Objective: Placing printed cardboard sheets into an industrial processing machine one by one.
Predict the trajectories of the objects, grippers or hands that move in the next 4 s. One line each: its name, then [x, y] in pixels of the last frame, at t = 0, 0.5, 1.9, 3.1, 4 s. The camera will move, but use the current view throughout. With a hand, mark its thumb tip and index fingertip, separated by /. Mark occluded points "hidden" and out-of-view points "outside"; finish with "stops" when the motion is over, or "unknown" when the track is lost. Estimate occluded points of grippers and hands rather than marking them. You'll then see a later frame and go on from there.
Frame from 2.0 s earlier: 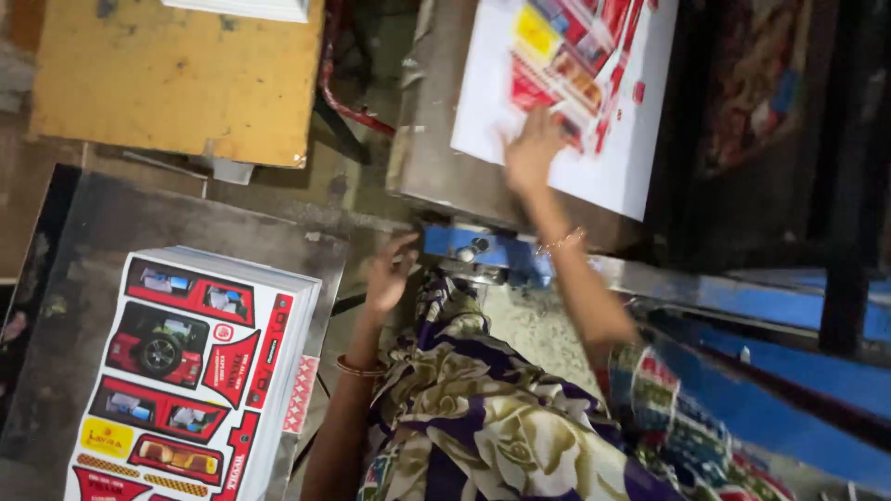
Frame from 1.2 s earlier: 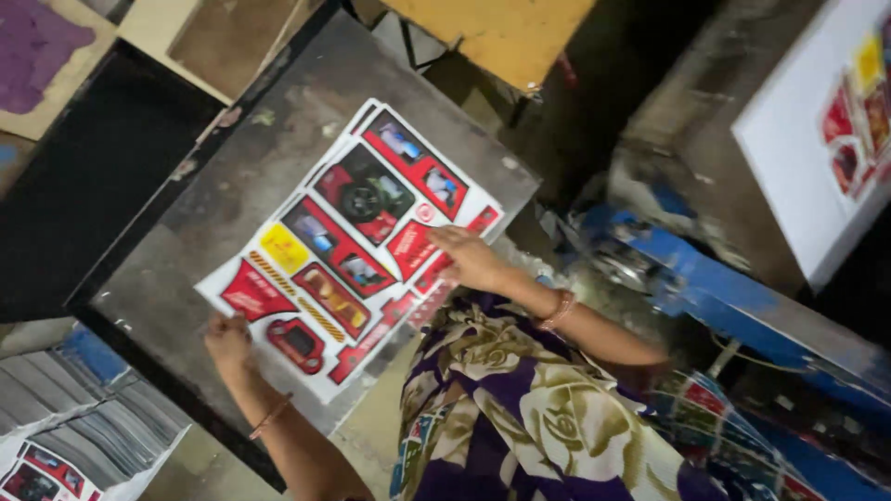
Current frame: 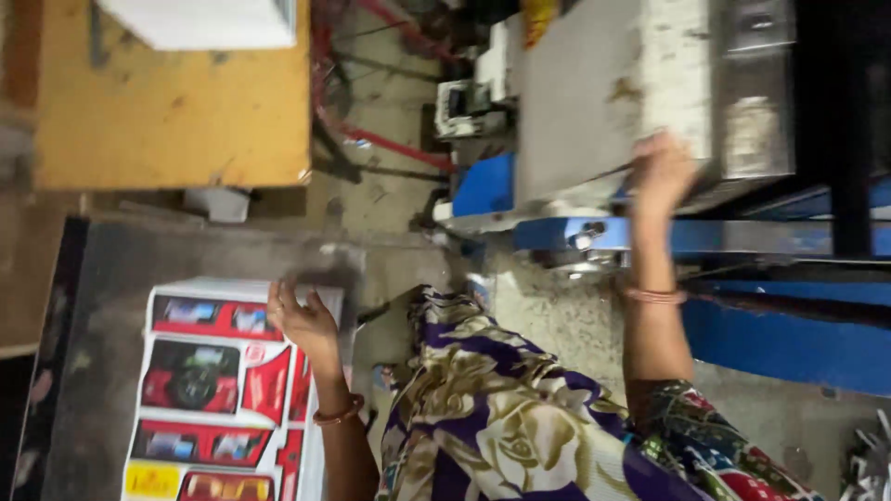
red car-print sheet: hidden [556, 5] [212, 437] [209, 415] hidden
red car-print sheet: hidden hidden hidden [433, 157] [231, 437]
left hand: [309, 292]/[291, 278] [423, 226]/[421, 214] [141, 490]/[141, 484] [382, 247]/[386, 239] outside/[158, 498]
right hand: [676, 142]/[649, 158] [474, 133]/[509, 96] [352, 315]/[323, 279] [395, 263]/[393, 216] [360, 334]/[329, 291]

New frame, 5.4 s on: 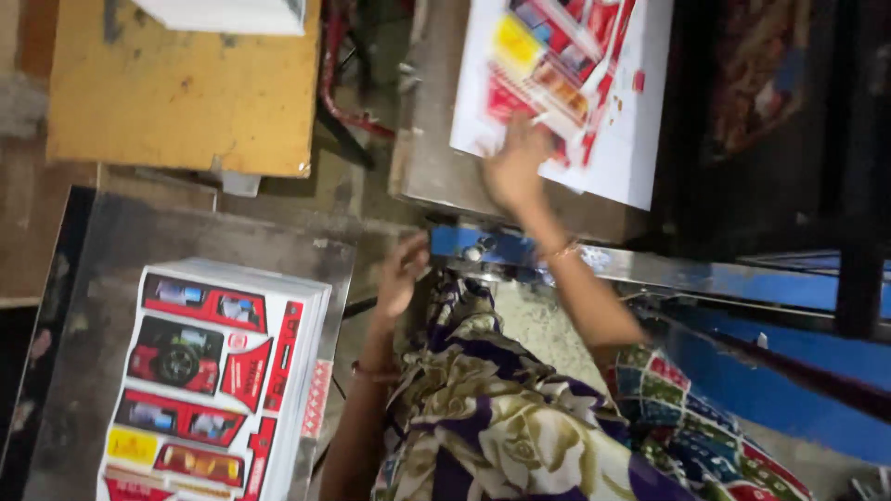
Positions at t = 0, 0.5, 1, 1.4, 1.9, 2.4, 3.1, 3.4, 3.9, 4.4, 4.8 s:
red car-print sheet: [560, 49] [187, 369] [234, 389] [230, 388] [212, 400] [212, 400] hidden hidden hidden hidden hidden
red car-print sheet: hidden [445, 84] hidden hidden hidden [615, 24] [201, 409] [244, 396] [255, 388] [217, 403] [217, 403]
red car-print sheet: hidden hidden hidden hidden hidden hidden [478, 101] hidden hidden hidden [663, 50]
left hand: [421, 253]/[421, 233] [121, 459]/[102, 465] [129, 492]/[102, 497] [123, 474]/[122, 468] [320, 294]/[301, 281] [414, 244]/[409, 226] [137, 500]/[133, 496] outside [141, 474]/[137, 469] [357, 287]/[342, 270] [428, 258]/[426, 242]
right hand: [487, 143]/[520, 112] [280, 353]/[266, 338] [326, 320]/[287, 278] [327, 315]/[307, 279] [555, 220]/[539, 211] [571, 76]/[590, 52] [286, 389]/[271, 371] [324, 356]/[291, 312] [350, 317]/[326, 282] [619, 197]/[606, 204] [647, 67]/[649, 68]

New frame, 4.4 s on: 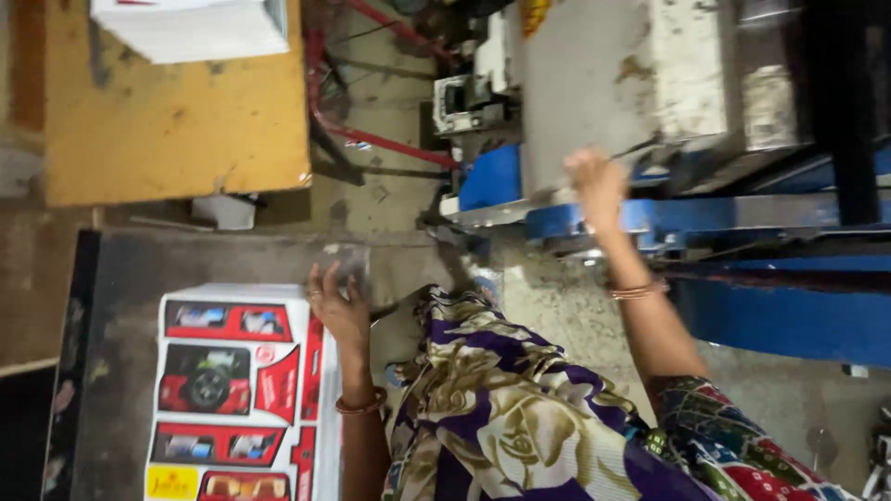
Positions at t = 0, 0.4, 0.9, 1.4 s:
red car-print sheet: hidden [605, 27] [301, 261] [255, 437]
left hand: [349, 281]/[333, 265] [416, 249]/[412, 233] [254, 355]/[252, 363] outside
right hand: [584, 161]/[575, 170] [597, 49]/[599, 51] [342, 320]/[331, 291] [367, 371]/[325, 346]

